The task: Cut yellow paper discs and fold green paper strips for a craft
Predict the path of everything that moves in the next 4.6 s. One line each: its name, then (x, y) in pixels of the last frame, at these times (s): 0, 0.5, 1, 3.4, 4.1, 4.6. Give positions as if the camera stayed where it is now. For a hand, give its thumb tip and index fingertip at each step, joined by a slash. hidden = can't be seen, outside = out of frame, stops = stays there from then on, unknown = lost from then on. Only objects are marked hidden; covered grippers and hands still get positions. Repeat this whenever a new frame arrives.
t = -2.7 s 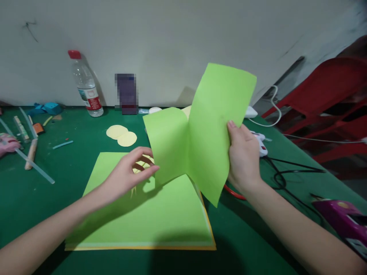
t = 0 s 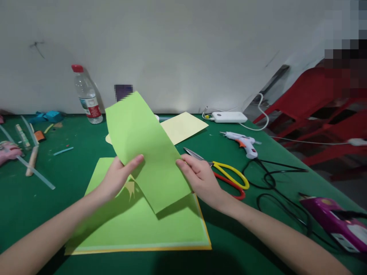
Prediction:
green paper sheet: (146, 151) (118, 133) (98, 156) (112, 142) (115, 143) (122, 149)
left hand: (139, 154)/(138, 154) (108, 135)/(106, 125) (103, 152)/(94, 150) (100, 127)/(98, 125) (99, 128)/(97, 122) (101, 138)/(96, 128)
right hand: (175, 161)/(186, 176) (222, 181)/(212, 164) (218, 177)/(209, 166) unknown

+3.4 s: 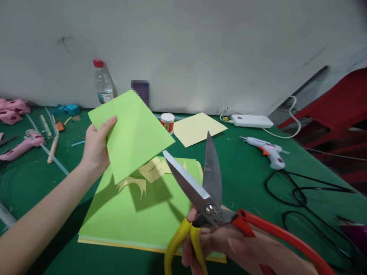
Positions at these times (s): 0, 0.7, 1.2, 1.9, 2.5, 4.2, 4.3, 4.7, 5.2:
green paper sheet: (131, 136) (135, 137) (143, 143) (145, 138) (140, 135) (135, 121) (150, 126) (172, 139) (179, 146)
scissors with red and yellow handles: hidden hidden hidden (221, 216) (218, 216) (230, 169) (231, 169) (239, 176) (238, 179)
left hand: (121, 119)/(119, 117) (122, 120)/(119, 114) (123, 130)/(120, 120) (127, 131)/(126, 123) (125, 130)/(125, 126) (109, 116)/(115, 122) (125, 128)/(124, 143) (147, 145)/(137, 166) (164, 160)/(166, 188)

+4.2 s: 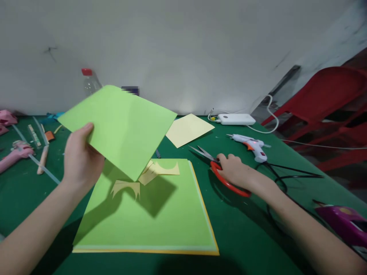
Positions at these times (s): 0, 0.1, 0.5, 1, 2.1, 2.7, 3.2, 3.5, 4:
green paper sheet: (123, 128) (138, 132) (158, 143) (166, 149) (182, 178) (175, 185) (164, 178) (170, 172) (171, 181)
scissors with red and yellow handles: (218, 167) (219, 166) (226, 172) (223, 175) stops
left hand: (98, 126)/(104, 131) (114, 135)/(113, 150) (135, 151)/(126, 171) (153, 163)/(157, 189) (144, 159)/(140, 156) (134, 140)/(125, 158) unknown
right hand: (216, 166)/(218, 165) (215, 167)/(217, 163) (222, 175)/(220, 167) (191, 170)/(188, 179) (209, 111)/(216, 118) (202, 124)/(209, 132) (189, 139)/(194, 147) (196, 133)/(201, 140) (193, 134)/(198, 141)

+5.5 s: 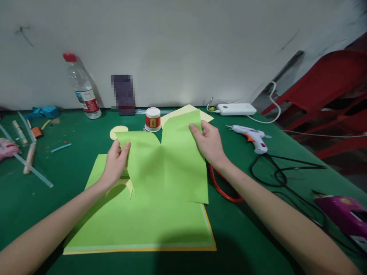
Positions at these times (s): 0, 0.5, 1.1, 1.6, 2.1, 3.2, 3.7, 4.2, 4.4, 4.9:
green paper sheet: (163, 164) (139, 157) (135, 136) (143, 156) (134, 158) (118, 163) (125, 197) (122, 211) (117, 213) (137, 198)
green paper strip: hidden (183, 157) (207, 177) (207, 177) (207, 174) (203, 145) (200, 121) stops
left hand: (132, 142)/(129, 148) (128, 139)/(120, 151) (114, 132)/(116, 122) (126, 137)/(125, 129) unknown
right hand: (188, 124)/(190, 132) (196, 120)/(193, 125) (180, 140)/(177, 143) (176, 149)/(173, 154) (191, 145)/(199, 143) unknown

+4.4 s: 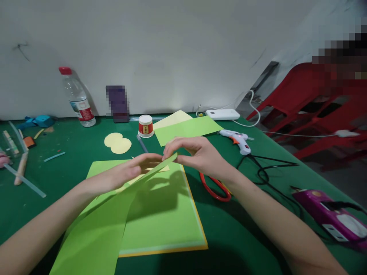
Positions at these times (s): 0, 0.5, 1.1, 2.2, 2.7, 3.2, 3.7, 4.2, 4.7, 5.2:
green paper sheet: (112, 214) (130, 199) (132, 193) (133, 202) (132, 204) (131, 204) (131, 205) (130, 205) (126, 203) (127, 193)
left hand: (147, 167)/(161, 159) (172, 163)/(172, 161) (164, 174)/(168, 166) (162, 184)/(151, 183) (165, 182)/(149, 183) (162, 184)/(152, 183) (164, 182)/(153, 181) (164, 181)/(150, 183) (162, 180)/(151, 180) (154, 164)/(142, 171)
right hand: (173, 159)/(167, 160) (173, 158)/(175, 160) (174, 168)/(191, 184) (177, 173)/(186, 194) (177, 173)/(186, 194) (177, 171)/(188, 194) (177, 173)/(189, 195) (175, 174)/(187, 197) (189, 155)/(181, 167) (174, 162)/(196, 170)

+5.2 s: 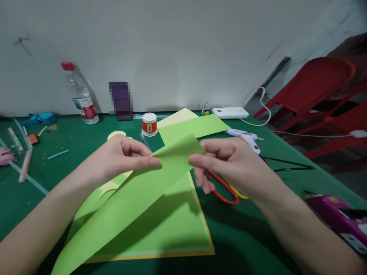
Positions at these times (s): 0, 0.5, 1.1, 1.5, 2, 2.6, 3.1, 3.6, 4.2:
green paper sheet: (132, 199) (130, 218) (134, 220) (134, 223) (118, 231) (123, 246) (125, 240) (139, 214) (145, 230)
left hand: (161, 166)/(148, 174) (171, 186)/(158, 190) (177, 192)/(161, 195) (178, 195)/(162, 200) (152, 200)/(136, 210) (160, 212)/(146, 225) (162, 210)/(159, 217) (151, 201)/(134, 210) (162, 211)/(142, 218)
right hand: (184, 165)/(209, 174) (178, 176)/(174, 178) (193, 180)/(197, 185) (185, 183)/(181, 184) (200, 184)/(198, 193) (175, 215)/(166, 209) (163, 206)/(171, 218) (199, 173)/(209, 179) (168, 197)/(166, 207)

